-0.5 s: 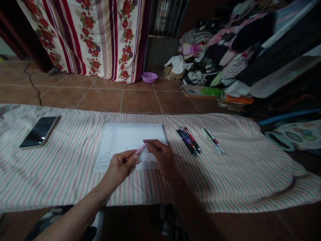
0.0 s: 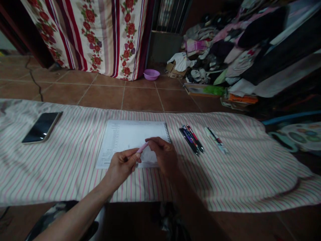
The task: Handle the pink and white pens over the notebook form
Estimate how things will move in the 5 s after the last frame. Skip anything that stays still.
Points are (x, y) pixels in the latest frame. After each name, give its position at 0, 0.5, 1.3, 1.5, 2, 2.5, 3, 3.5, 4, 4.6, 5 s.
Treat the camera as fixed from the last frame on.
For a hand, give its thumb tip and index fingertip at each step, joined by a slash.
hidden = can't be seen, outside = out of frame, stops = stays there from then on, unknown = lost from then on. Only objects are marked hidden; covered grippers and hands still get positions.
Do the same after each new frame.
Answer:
pink pen: (139, 151) (138, 150) (139, 154) (140, 152) (138, 154) (139, 154) (138, 151) (140, 152) (139, 152) (143, 157) (140, 157)
left hand: (141, 153)/(143, 158) (140, 154)/(142, 153) (140, 156)/(142, 150) (141, 154)/(143, 156) (140, 155)/(142, 151) (142, 155)/(144, 158) (139, 153)/(142, 153) (142, 156)/(141, 142) (139, 156)/(139, 146) (147, 158)/(151, 158) (146, 159)/(147, 164)
right hand: (148, 142)/(146, 142) (148, 140)/(147, 147) (146, 140)/(152, 151) (149, 138)/(143, 141) (145, 141)/(146, 149) (147, 143)/(144, 142) (146, 140)/(142, 144) (151, 140)/(147, 141) (147, 139)/(146, 144) (153, 141)/(148, 140) (148, 142)/(145, 144)

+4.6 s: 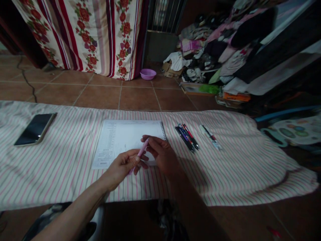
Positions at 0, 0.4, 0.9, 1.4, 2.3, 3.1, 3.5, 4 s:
pink pen: (139, 155) (137, 155) (137, 154) (132, 148) (136, 152) (136, 149) (135, 153) (134, 150)
left hand: (143, 156)/(147, 156) (143, 158)/(144, 163) (140, 156)/(142, 162) (138, 150)/(139, 149) (140, 154)/(142, 153) (134, 154)/(136, 147) (135, 155)/(137, 153) (130, 155)/(133, 148)
right hand: (149, 139)/(144, 138) (144, 141)/(141, 143) (144, 139)/(141, 142) (147, 137)/(143, 136) (143, 140)/(139, 143) (143, 139)/(149, 153) (144, 141)/(144, 155) (143, 138)/(147, 155)

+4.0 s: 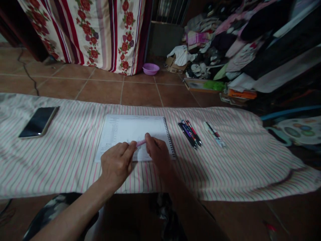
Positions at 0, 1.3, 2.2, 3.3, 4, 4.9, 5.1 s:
pink pen: (136, 145) (126, 143) (134, 144) (129, 149) (128, 150) (127, 161) (128, 152)
left hand: (133, 149)/(135, 143) (126, 136)/(129, 137) (137, 148)/(138, 145) (129, 151)/(130, 148) (128, 151)/(128, 154) (131, 159)/(124, 174) (131, 152)/(128, 163)
right hand: (146, 133)/(150, 150) (139, 141)/(135, 141) (142, 136)/(136, 138) (138, 139)/(144, 154) (136, 138)/(141, 155) (134, 151)/(140, 164) (137, 142)/(137, 154)

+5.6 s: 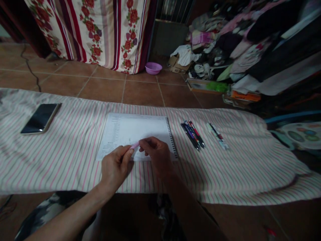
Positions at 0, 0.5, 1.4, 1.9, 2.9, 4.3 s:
pink pen: (132, 148) (133, 148) (135, 148) (136, 147) (137, 147) (139, 145)
left hand: (132, 151)/(134, 150) (136, 149)/(134, 156) (138, 152)/(141, 148) (138, 152)/(137, 147) (139, 151)/(140, 149) (144, 151)/(135, 147)
right hand: (140, 141)/(140, 144) (140, 143)/(136, 141) (145, 138)/(141, 137) (145, 137)/(142, 137) (144, 136)/(139, 132) (136, 141)/(140, 144)

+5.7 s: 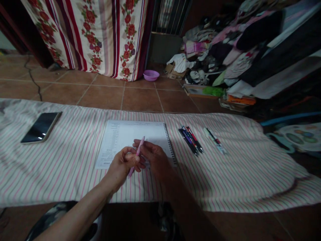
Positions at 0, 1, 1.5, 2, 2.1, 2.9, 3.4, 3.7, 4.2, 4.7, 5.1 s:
pink pen: (137, 156) (126, 144) (125, 140) (126, 144) (126, 144) (125, 141) (127, 143) (128, 140) (131, 143) (127, 140) (131, 135)
left hand: (143, 156)/(137, 154) (124, 142)/(130, 135) (124, 142)/(127, 138) (125, 141)/(129, 137) (125, 141)/(129, 137) (126, 141)/(127, 139) (127, 141)/(127, 139) (130, 142)/(132, 140) (133, 144)/(133, 142) (127, 138)/(126, 138) (134, 135)/(132, 133)
right hand: (140, 144)/(135, 143) (127, 164)/(131, 134) (123, 161)/(130, 138) (124, 171)/(131, 137) (126, 166)/(131, 137) (127, 156)/(131, 139) (127, 167)/(133, 138) (131, 158)/(134, 138) (132, 152)/(132, 141) (141, 147)/(135, 140) (149, 135)/(144, 134)

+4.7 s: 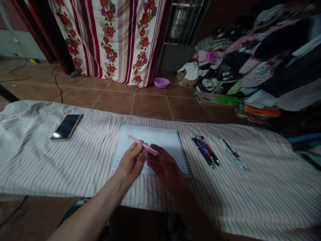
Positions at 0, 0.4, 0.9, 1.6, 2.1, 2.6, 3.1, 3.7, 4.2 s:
left hand: (144, 144)/(142, 143) (151, 141)/(148, 139) (145, 141)/(145, 140) (148, 143)/(148, 142) (147, 144)/(150, 146) (147, 145)/(149, 145) (146, 145)/(147, 145) (143, 146)/(147, 148) (143, 146)/(147, 147)
right hand: (159, 154)/(152, 146) (164, 143)/(159, 141) (163, 142)/(156, 139) (164, 147)/(161, 145) (161, 148)/(160, 147) (163, 147)/(160, 147) (162, 148)/(160, 146) (156, 151)/(158, 150) (155, 153)/(153, 150)

